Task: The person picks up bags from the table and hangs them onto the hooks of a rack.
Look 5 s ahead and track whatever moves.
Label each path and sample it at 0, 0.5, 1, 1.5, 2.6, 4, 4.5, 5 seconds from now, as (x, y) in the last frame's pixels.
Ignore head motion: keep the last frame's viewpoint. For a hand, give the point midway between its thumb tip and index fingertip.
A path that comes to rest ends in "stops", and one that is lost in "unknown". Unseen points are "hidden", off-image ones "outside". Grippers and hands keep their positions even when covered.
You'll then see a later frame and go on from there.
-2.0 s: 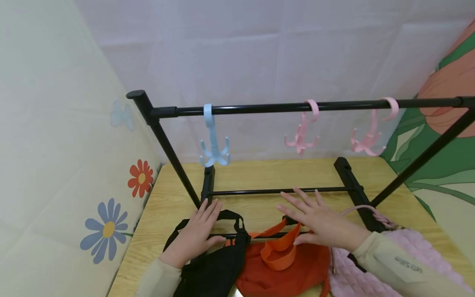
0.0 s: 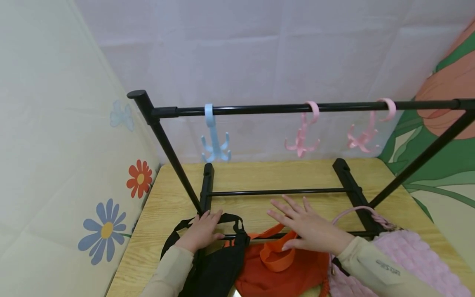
black waist bag: (215, 269) (215, 269) (215, 268) (216, 270) (217, 269) (220, 275) (223, 276) (231, 274)
left hand: (224, 226) (224, 232) (229, 230) (226, 238) (221, 224) (231, 218) (233, 217) (237, 217)

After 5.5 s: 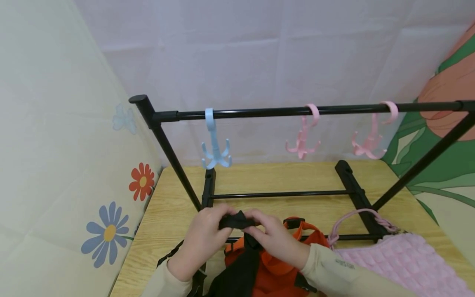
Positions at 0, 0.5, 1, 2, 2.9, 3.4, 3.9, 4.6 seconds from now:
black waist bag: (237, 276) (248, 276) (251, 274) (261, 272) (258, 269) (250, 256) (246, 245) (242, 243)
left hand: (234, 222) (238, 220) (233, 229) (222, 220) (210, 213) (205, 206) (203, 199) (200, 192)
right hand: (242, 227) (249, 220) (258, 212) (268, 201) (269, 202) (269, 196) (268, 191) (265, 186)

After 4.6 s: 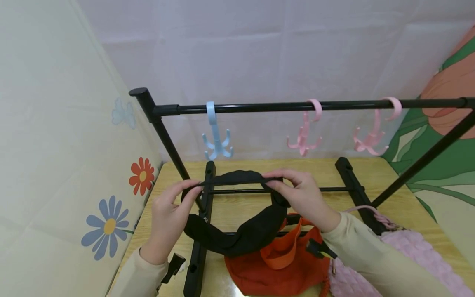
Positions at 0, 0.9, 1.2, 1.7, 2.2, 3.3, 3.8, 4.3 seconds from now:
black waist bag: (242, 238) (238, 231) (235, 219) (235, 221) (231, 216) stops
left hand: (201, 188) (198, 177) (196, 172) (195, 165) (194, 160) (191, 152) stops
right hand: (266, 182) (265, 174) (264, 170) (262, 165) (259, 161) (254, 149) stops

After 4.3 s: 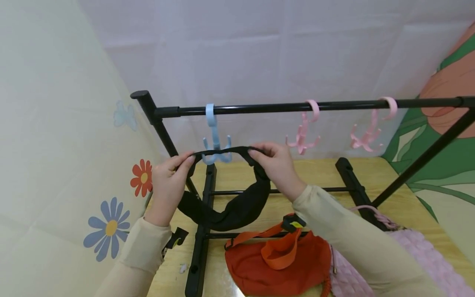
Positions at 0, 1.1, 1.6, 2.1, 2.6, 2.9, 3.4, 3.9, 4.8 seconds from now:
left hand: (193, 155) (205, 168) (205, 177) (197, 186) (195, 198) (196, 202) (200, 210) (199, 215) (198, 221)
right hand: (250, 150) (244, 172) (245, 178) (256, 183) (265, 189) (268, 194) (267, 202) (264, 211) (266, 234)

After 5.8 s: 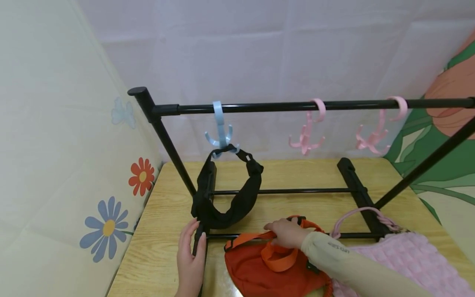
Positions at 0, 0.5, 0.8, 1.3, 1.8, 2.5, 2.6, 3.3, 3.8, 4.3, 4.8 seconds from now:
orange waist bag: (278, 268) (278, 268) (279, 268) (279, 270) (280, 271) (278, 272) (278, 271) (275, 267) (274, 264) (277, 248) (285, 240)
left hand: (203, 229) (221, 230) (234, 234) (247, 237) (259, 242) (256, 235) (256, 234) (253, 228) (247, 224) (241, 224) (241, 221)
right hand: (270, 239) (275, 242) (275, 241) (273, 240) (274, 239) (273, 239) (275, 237) (284, 236) (295, 236) (304, 216) (318, 202)

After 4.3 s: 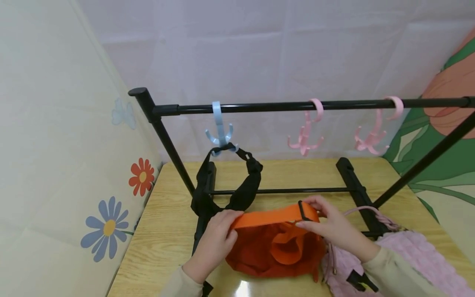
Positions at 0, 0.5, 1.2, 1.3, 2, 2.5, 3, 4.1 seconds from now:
orange waist bag: (276, 246) (283, 238) (292, 231) (293, 230) (298, 221) (300, 218) (301, 213) (300, 205)
left hand: (241, 223) (240, 220) (245, 212) (246, 210) (249, 200) (251, 196) (253, 190) (252, 184)
right hand: (303, 215) (316, 201) (330, 184) (331, 182) (339, 167) (341, 158) (341, 151) (336, 135)

